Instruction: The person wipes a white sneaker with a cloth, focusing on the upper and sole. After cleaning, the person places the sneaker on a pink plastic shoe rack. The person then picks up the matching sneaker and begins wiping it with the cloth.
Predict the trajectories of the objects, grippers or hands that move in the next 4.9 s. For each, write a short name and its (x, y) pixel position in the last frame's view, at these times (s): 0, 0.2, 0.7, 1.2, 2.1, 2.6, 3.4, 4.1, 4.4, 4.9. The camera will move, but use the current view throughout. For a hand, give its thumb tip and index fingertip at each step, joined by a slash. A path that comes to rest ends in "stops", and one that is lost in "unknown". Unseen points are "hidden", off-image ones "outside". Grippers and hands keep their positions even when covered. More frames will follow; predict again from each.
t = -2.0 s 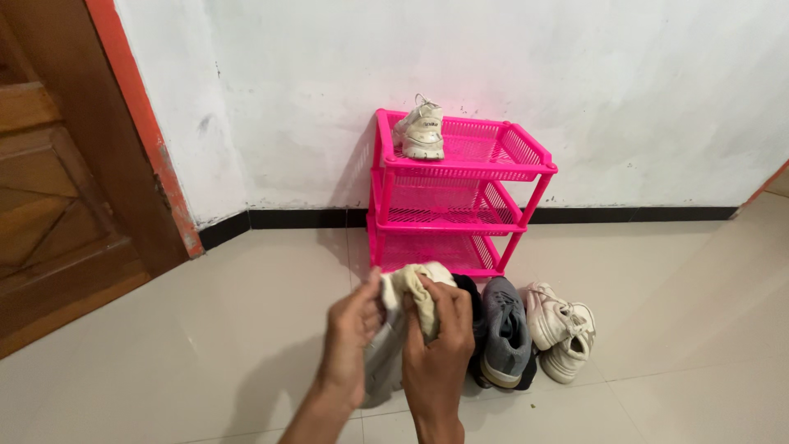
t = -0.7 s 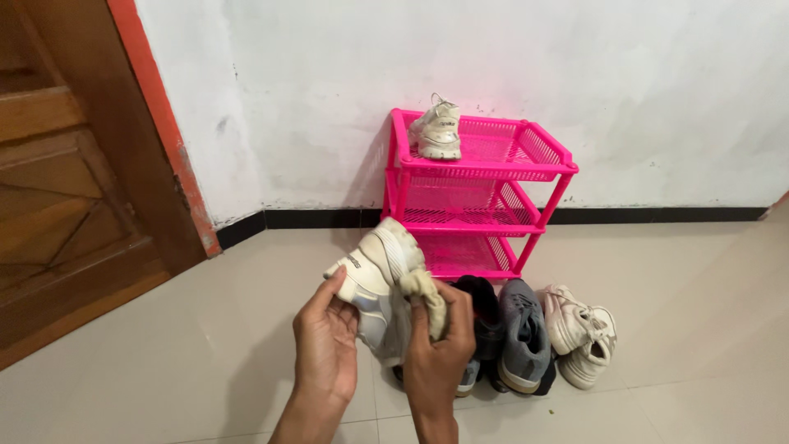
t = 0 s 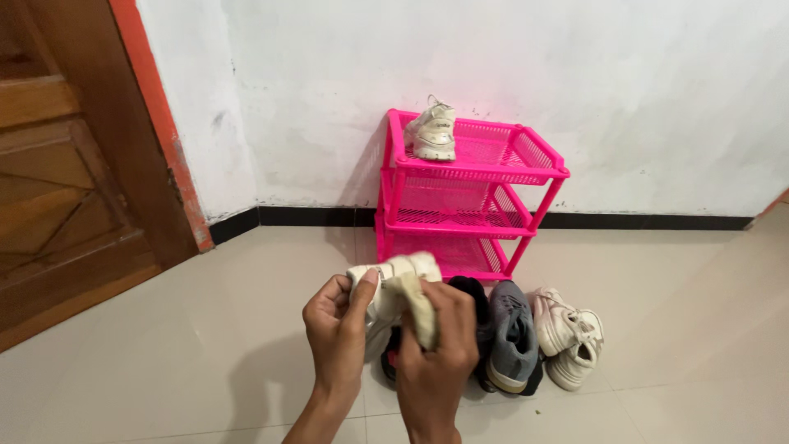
white sneaker: (386, 302) (391, 317) (400, 331) (378, 317) (386, 324) (358, 304) (310, 291) (362, 324) (365, 327) (371, 314)
pale yellow cloth: (415, 306) (428, 300) (422, 300) (395, 323) (420, 303) (391, 322) (362, 334) (418, 320) (406, 321) (397, 315)
left hand: (368, 277)/(373, 295) (383, 287)/(386, 300) (394, 292)/(404, 303) (357, 279)/(375, 279) (356, 282)/(372, 274) (313, 275)/(328, 266) (265, 264)/(278, 254) (319, 267)/(337, 263) (325, 274)/(336, 268) (353, 252)/(366, 242)
right hand: (410, 307)/(421, 283) (425, 301)/(432, 281) (421, 312)/(422, 285) (387, 339)/(381, 308) (416, 316)/(415, 283) (391, 337)/(396, 309) (370, 344)/(370, 323) (424, 310)/(410, 305) (373, 333)/(397, 311) (347, 332)/(386, 295)

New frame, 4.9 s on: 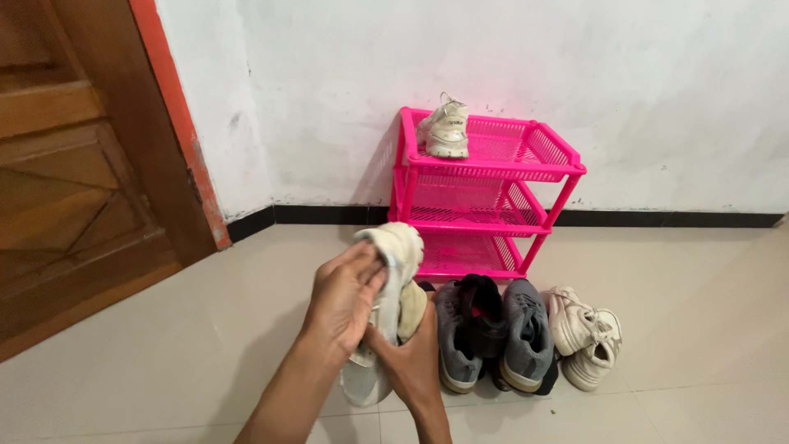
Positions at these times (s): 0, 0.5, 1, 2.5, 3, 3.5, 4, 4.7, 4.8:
white sneaker: (386, 308) (407, 310) (412, 309) (390, 322) (389, 317) (383, 317) (339, 300) (360, 299) (359, 300)
pale yellow cloth: (412, 310) (448, 318) (443, 314) (430, 315) (423, 306) (410, 294) (421, 298) (376, 302) (377, 303)
left hand: (369, 247)/(381, 238) (373, 274)/(376, 259) (411, 307)/(414, 273) (379, 200)/(378, 213) (322, 268)/(319, 241) (360, 299)/(367, 282) (339, 292)/(331, 289) (361, 299)/(354, 307) (358, 295)/(354, 304)
right hand: (362, 325)/(400, 290) (418, 309)/(419, 290) (408, 316)/(417, 295) (398, 336)/(416, 298) (396, 328)/(407, 297) (388, 316)/(388, 289) (430, 280)/(420, 286) (367, 299)/(371, 294) (368, 297)/(372, 297)

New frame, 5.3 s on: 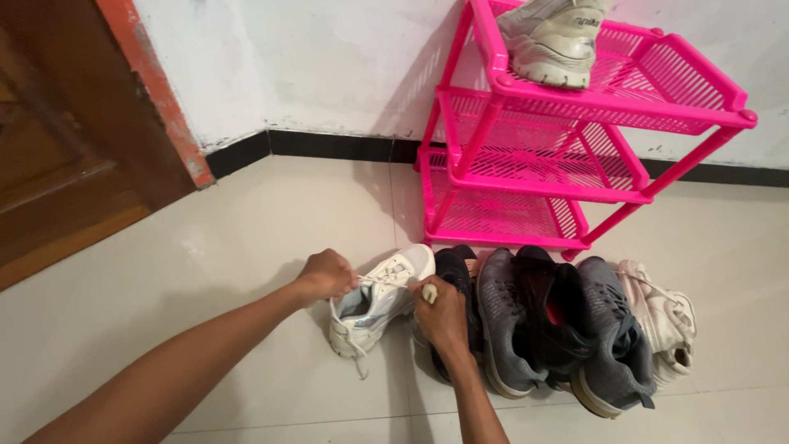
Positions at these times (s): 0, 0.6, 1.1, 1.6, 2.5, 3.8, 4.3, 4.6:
white sneaker: (380, 297) (372, 300) stops
pale yellow cloth: (429, 294) (423, 271) (400, 280) (400, 282) (403, 278) (400, 278) (400, 290) (405, 291)
left hand: (348, 274)/(353, 286) (376, 270)/(374, 275) (370, 253)/(379, 261) (377, 266)/(374, 265) (382, 265)/(383, 263) (367, 267)/(365, 272) (374, 267)/(371, 271) (376, 263)/(369, 269)
right hand: (415, 286)/(416, 289) (398, 266)/(406, 273) (398, 253)/(388, 258) (385, 265)/(388, 261) (389, 266)/(391, 259) (387, 270)/(389, 262) (379, 278)/(388, 268) (385, 277)/(391, 274)

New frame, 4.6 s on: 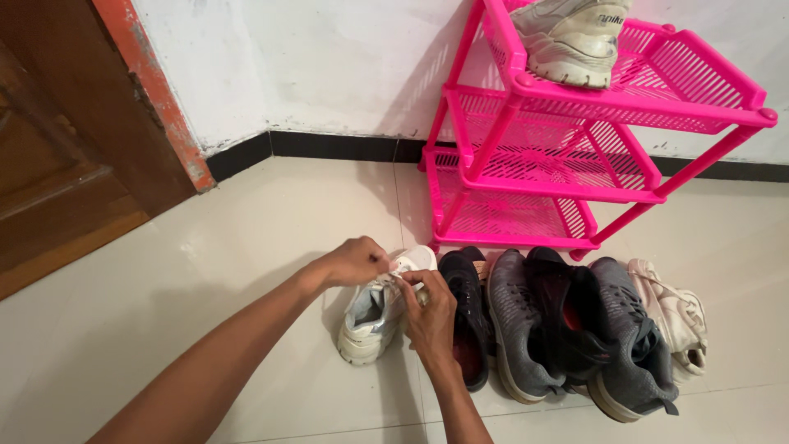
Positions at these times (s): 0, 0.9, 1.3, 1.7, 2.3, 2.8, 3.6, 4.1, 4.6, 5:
white sneaker: (381, 305) (386, 304) (386, 305) (387, 305) (390, 311) (431, 320) (535, 399) (542, 413) (517, 420) (510, 422)
pale yellow cloth: (422, 296) (409, 343) (414, 345) (428, 360) (461, 350) (590, 401) outside outside (624, 434) outside
left hand: (389, 267)/(382, 273) (355, 262)/(357, 260) (350, 262)/(352, 260) (360, 268)/(339, 267) (383, 340)/(366, 326) (454, 289)/(433, 308) outside/(581, 391) outside/(613, 417) outside/(580, 428) outside/(567, 430)
right hand: (401, 282)/(407, 279) (432, 303)/(425, 303) (436, 307)/(432, 308) (451, 316)/(450, 315) (479, 344)/(482, 327) (645, 396)/(613, 364) outside/(735, 417) outside/(692, 398) (668, 437)/(663, 396) outside/(645, 423)

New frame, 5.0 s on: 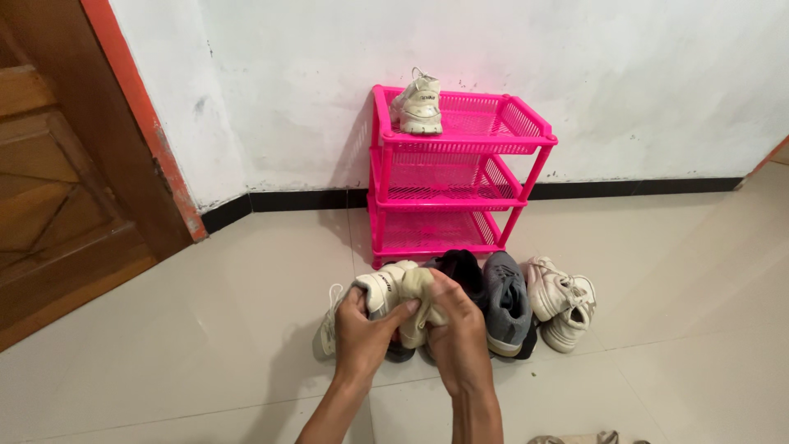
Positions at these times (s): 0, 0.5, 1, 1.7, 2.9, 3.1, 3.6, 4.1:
white sneaker: (376, 298) (384, 307) (370, 293) (377, 309) (384, 308) (365, 309) (341, 287) (367, 299)
pale yellow cloth: (418, 300) (431, 289) (404, 295) (433, 278) (420, 274) (381, 281) (362, 298) (377, 262)
left hand: (413, 301)/(393, 285) (417, 313)/(402, 297) (388, 289)/(381, 281) (356, 274)/(367, 275) (378, 278)/(394, 282) (355, 278)/(363, 268) (312, 256)/(321, 246) (351, 253)/(365, 246)
right hand: (434, 291)/(429, 274) (437, 279)/(440, 289) (413, 284)/(410, 277) (434, 283)/(453, 263) (431, 290)/(430, 263) (392, 297)/(388, 276) (376, 308)/(372, 287) (390, 280)/(378, 256)

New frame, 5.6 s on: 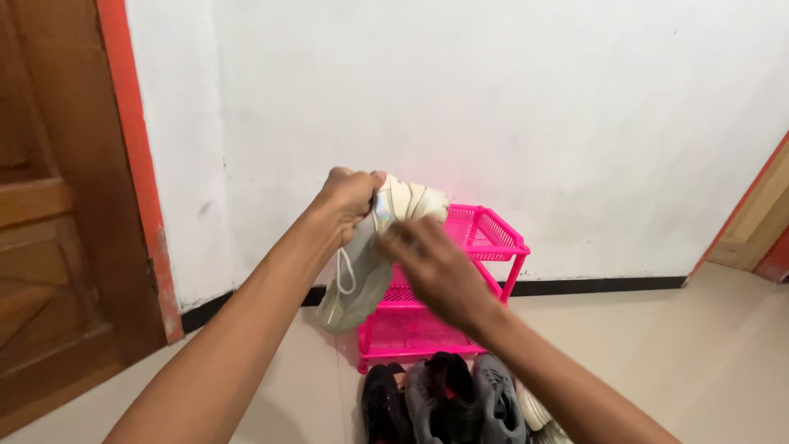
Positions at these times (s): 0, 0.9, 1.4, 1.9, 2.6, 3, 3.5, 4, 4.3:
white sneaker: (370, 255) (384, 259) (403, 264) (402, 273) (393, 274) (386, 276) (390, 281) (387, 283) (390, 288)
pale yellow cloth: (392, 241) (423, 226) (408, 278) (430, 225) (422, 222) (397, 272) (420, 226) (417, 250) (435, 239)
left hand: (381, 174)/(380, 190) (358, 125)/(397, 188) (416, 173)/(414, 183) (411, 192)/(412, 194) (401, 187)/(410, 198) (391, 181)/(409, 205) (375, 176)/(403, 222) (385, 180)/(410, 231) (394, 192)/(415, 242)
right hand: (396, 251)/(376, 237) (436, 233)/(426, 212) (412, 292)/(405, 280) (439, 240)/(433, 221) (431, 232)/(426, 217) (401, 277)/(394, 269) (432, 235)/(424, 217) (434, 256)/(418, 242) (441, 244)/(433, 230)

